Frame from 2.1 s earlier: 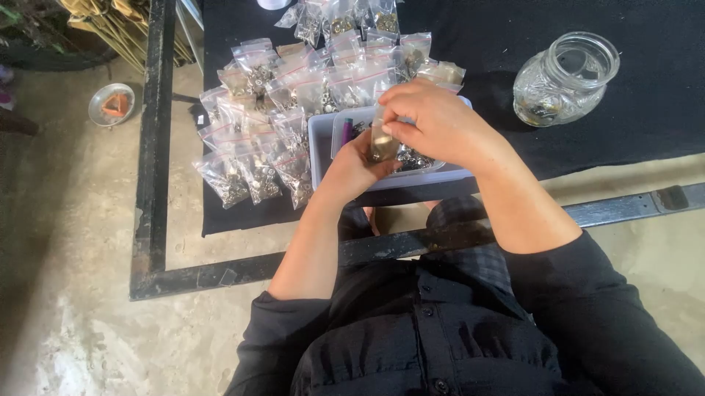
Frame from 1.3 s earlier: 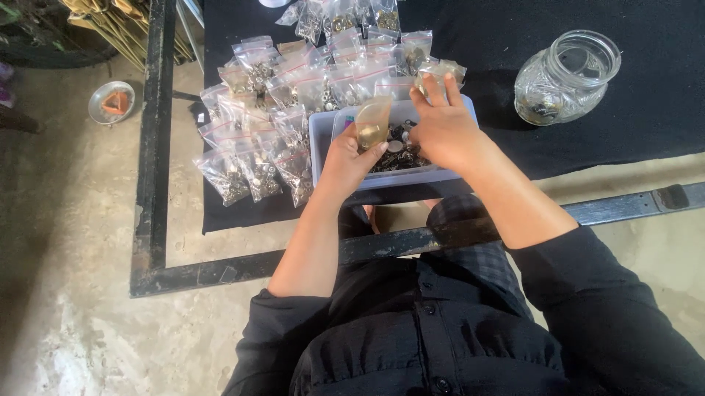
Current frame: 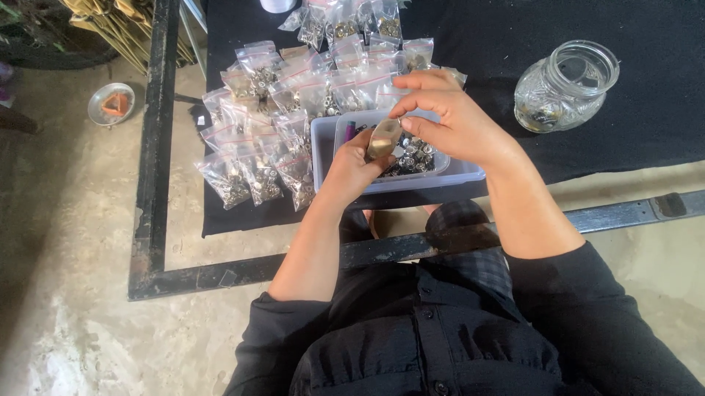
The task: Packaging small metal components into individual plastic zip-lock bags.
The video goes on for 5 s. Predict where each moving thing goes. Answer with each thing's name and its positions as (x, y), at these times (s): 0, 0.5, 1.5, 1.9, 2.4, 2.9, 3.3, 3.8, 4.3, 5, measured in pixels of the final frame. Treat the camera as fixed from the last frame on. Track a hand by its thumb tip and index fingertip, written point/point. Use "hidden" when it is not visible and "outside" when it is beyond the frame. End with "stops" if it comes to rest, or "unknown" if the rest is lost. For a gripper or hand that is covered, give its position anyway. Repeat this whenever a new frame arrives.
brownish zip-lock bag with gold-colored parts: (384, 139) (383, 132) (363, 126) (357, 124) (373, 130) (390, 138) (385, 139) (370, 136) (383, 141) (431, 43)
left hand: (392, 158)/(394, 136) (391, 156)/(390, 132) (380, 145)/(374, 137) (371, 138)/(361, 113) (382, 146)/(382, 119) (390, 151)/(390, 138) (392, 154)/(382, 154) (388, 150)/(387, 137) (384, 139)/(392, 139) (389, 143)/(392, 128)
right hand: (405, 124)/(394, 118) (407, 132)/(399, 114) (399, 116)/(386, 95) (394, 164)/(396, 160) (417, 117)/(420, 115) (420, 119)/(425, 121) (403, 128)/(401, 128) (385, 131)/(379, 129) (390, 137)/(388, 135) (442, 42)/(440, 42)

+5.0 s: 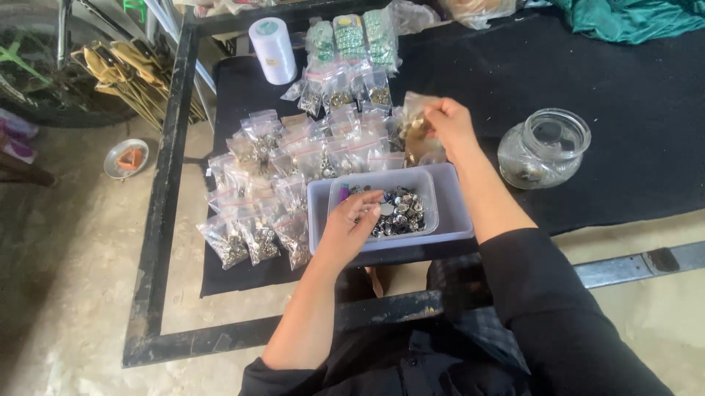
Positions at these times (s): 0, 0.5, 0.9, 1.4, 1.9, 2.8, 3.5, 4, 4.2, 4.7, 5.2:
brown-tinted zip-lock bag: hidden hidden hidden (437, 141) (444, 132) (376, 207) (379, 219) (343, 198) (345, 203) (320, 191) (343, 200)
left hand: (378, 208)/(381, 193) (377, 209)/(382, 194) (378, 208)/(382, 192) (378, 211)/(383, 196) (379, 211)/(384, 195) (393, 228)/(385, 214) (390, 241)/(390, 219) (370, 207)/(359, 188) (364, 203)/(355, 189) (344, 195)/(335, 183) (363, 207)/(349, 184)
right hand: (427, 110)/(425, 110) (411, 129)/(416, 101) (410, 129)/(419, 102) (445, 138)/(448, 134) (456, 119)/(455, 119) (392, 213)/(380, 197) (387, 230)/(387, 220) (404, 192)/(395, 189) (381, 204)/(374, 203) (380, 205)/(380, 205) (394, 184)/(399, 185)

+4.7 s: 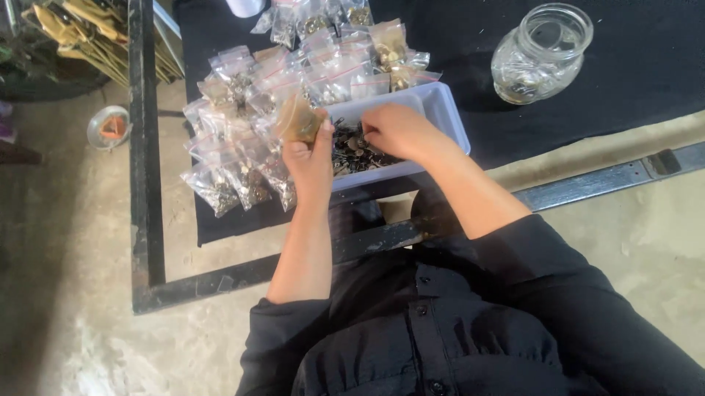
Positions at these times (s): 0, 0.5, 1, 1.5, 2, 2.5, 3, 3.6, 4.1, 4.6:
brown-tinted zip-lock bag: (298, 120) (324, 125) (350, 130) (360, 131) (367, 144) (366, 145) (357, 149) (362, 147) stops
small silver metal clasp: hidden (373, 115) (385, 101) hidden hidden hidden hidden hidden hidden hidden
left hand: (326, 124)/(315, 112) (346, 133)/(328, 109) (362, 140)/(348, 125) (374, 140)/(362, 120) (379, 164)/(374, 118) (380, 162)/(375, 137) (380, 166)/(371, 146) (374, 156)/(374, 137) stops
right hand: (367, 135)/(368, 135) (377, 104)/(382, 105) (382, 84)/(367, 67) (382, 121)/(367, 114) (379, 127)/(370, 124) (379, 133)/(373, 134) (361, 133)/(361, 127) (387, 111)/(385, 114) (410, 141)/(416, 148) (395, 125)/(401, 129)

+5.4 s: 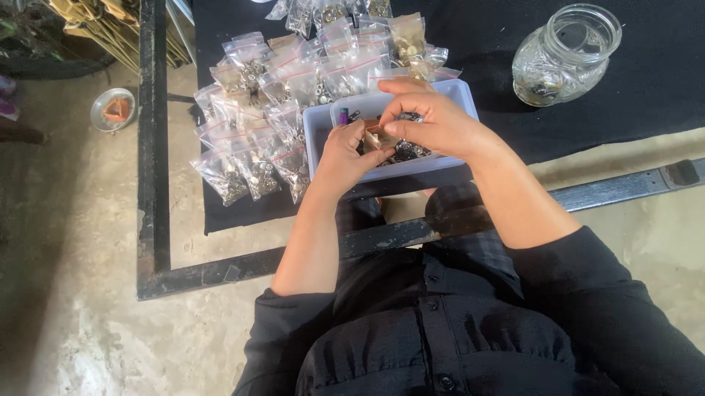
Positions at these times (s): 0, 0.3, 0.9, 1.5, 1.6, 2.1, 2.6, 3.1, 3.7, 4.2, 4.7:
brown-tinted zip-lock bag: (378, 137) (365, 143) (364, 140) (370, 137) (370, 137) (372, 136) (380, 134) (366, 129) (372, 126) (375, 122) (369, 127)
left hand: (392, 156)/(384, 134) (370, 136)/(373, 125) (371, 135)/(368, 123) (384, 144)/(380, 124) (385, 144)/(380, 125) (387, 145)/(381, 126) (397, 155)/(387, 137) (393, 156)/(377, 139) (386, 146)/(381, 140) stops
right hand: (387, 128)/(385, 127) (397, 106)/(392, 114) (398, 130)/(403, 140) (388, 119)/(383, 116) (388, 122)/(381, 120) (388, 127)/(380, 124) (384, 124)/(382, 130) (370, 130)/(364, 112) (378, 115)/(375, 109) (379, 102)/(375, 106) (376, 113)/(372, 117)

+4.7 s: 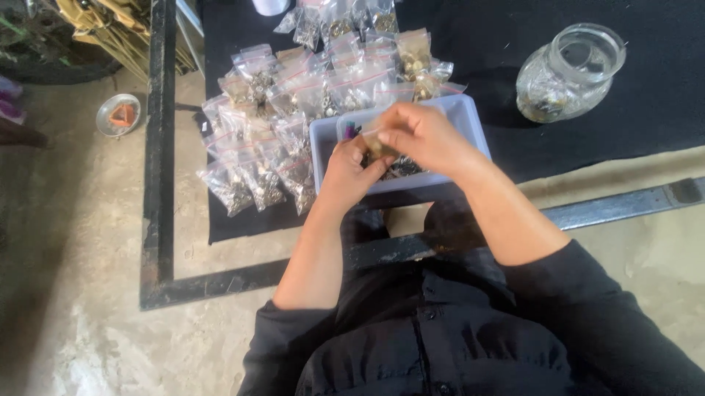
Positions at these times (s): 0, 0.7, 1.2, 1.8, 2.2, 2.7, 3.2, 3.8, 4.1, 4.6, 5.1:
brown-tinted zip-lock bag: (376, 144) (437, 21) (403, 70) stops
clear zip-lock bag with red strip: hidden hidden hidden (445, 66) (459, 46) (400, 135) (399, 140) (396, 140) (394, 142) (395, 146) (395, 149)
left hand: (394, 159)/(384, 157) (395, 155)/(396, 136) (392, 157)/(394, 140) (394, 156)/(395, 141) (391, 155)/(391, 131) (409, 160)/(403, 142) (396, 161)/(399, 146) (401, 158)/(401, 148) (401, 159)/(401, 150) (402, 163)/(400, 150) (396, 162)/(392, 137)
right hand: (383, 130)/(379, 133) (443, 20)/(444, 17) (430, 50)/(424, 38) (455, 52)/(457, 54) (486, 23)/(485, 28) (415, 108)/(410, 107) (408, 121)/(408, 122) (413, 117)/(410, 110) (408, 134)/(407, 128) (406, 142)/(409, 135) (412, 135)/(407, 134)

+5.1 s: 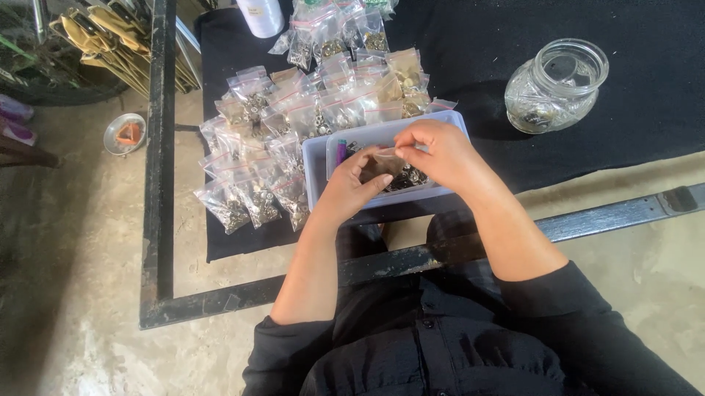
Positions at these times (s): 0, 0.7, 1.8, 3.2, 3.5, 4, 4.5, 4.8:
clear zip-lock bag with red strip: (384, 165) (384, 171) (379, 173) (365, 155) (366, 156) (365, 154) (368, 156) (371, 161)
left hand: (385, 178)/(381, 154) (368, 162)/(375, 170) (382, 187)/(389, 174) (380, 177)/(371, 162) (381, 176)/(372, 160) (379, 173)/(371, 155) (378, 168)/(373, 156) (386, 176)/(379, 154)
right hand: (400, 151)/(395, 150) (386, 171)/(383, 162) (387, 172)/(384, 171) (414, 170)/(409, 162) (404, 179)/(396, 166) (397, 151)/(390, 145) (392, 132)/(389, 138) (374, 152)/(381, 154)

